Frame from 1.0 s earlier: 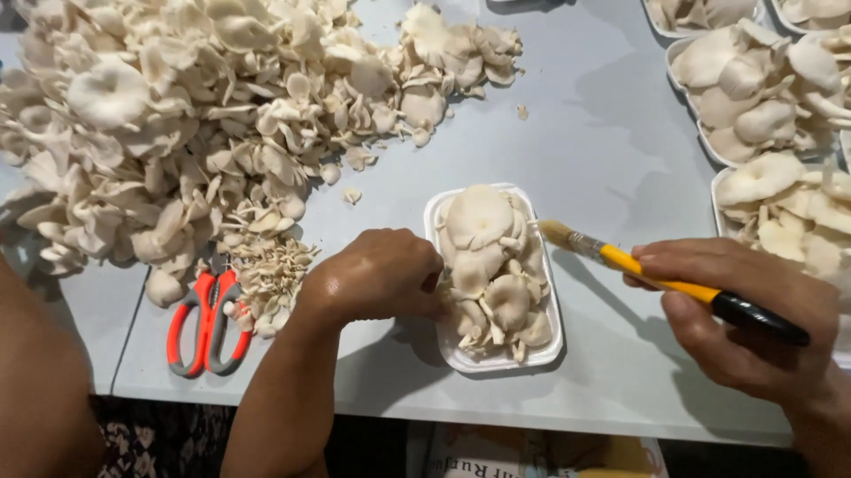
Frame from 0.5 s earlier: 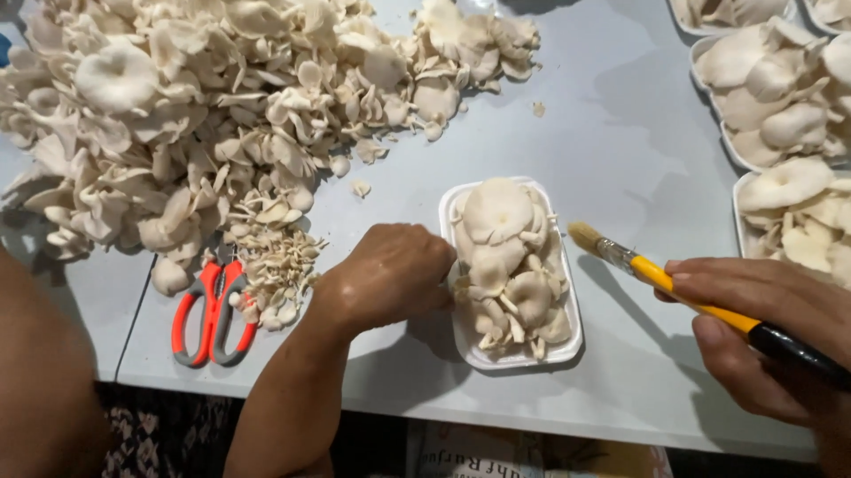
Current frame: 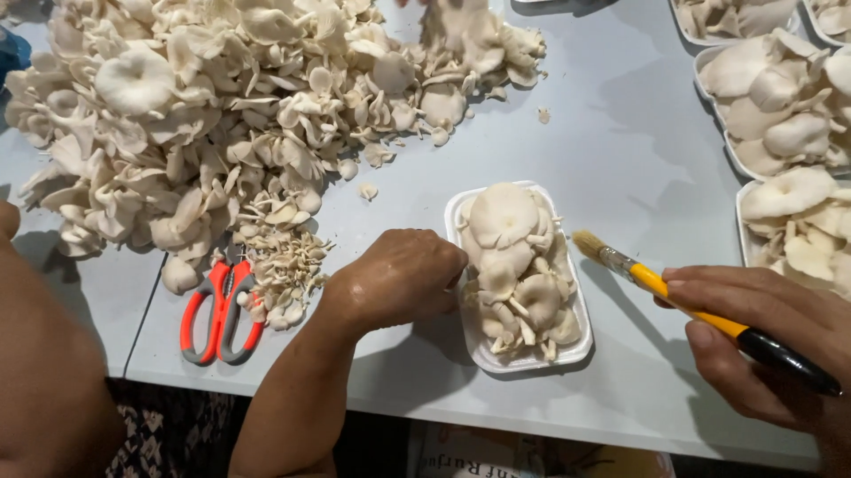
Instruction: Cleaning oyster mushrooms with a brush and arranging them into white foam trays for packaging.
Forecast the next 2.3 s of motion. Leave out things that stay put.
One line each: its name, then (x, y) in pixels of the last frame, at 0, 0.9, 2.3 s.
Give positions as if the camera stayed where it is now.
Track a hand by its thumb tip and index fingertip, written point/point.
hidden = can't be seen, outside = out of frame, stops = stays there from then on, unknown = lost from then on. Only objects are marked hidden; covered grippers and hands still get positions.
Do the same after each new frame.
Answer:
yellow and black brush: (705, 313) (697, 287) (700, 287)
large round white oyster mushroom: (136, 82) (136, 79) (539, 266)
left hand: (442, 292)/(430, 289) (172, 101)/(139, 84) (544, 263)/(570, 194)
right hand: (694, 327)/(672, 287) (692, 304)/(671, 263) (694, 300)/(682, 263)

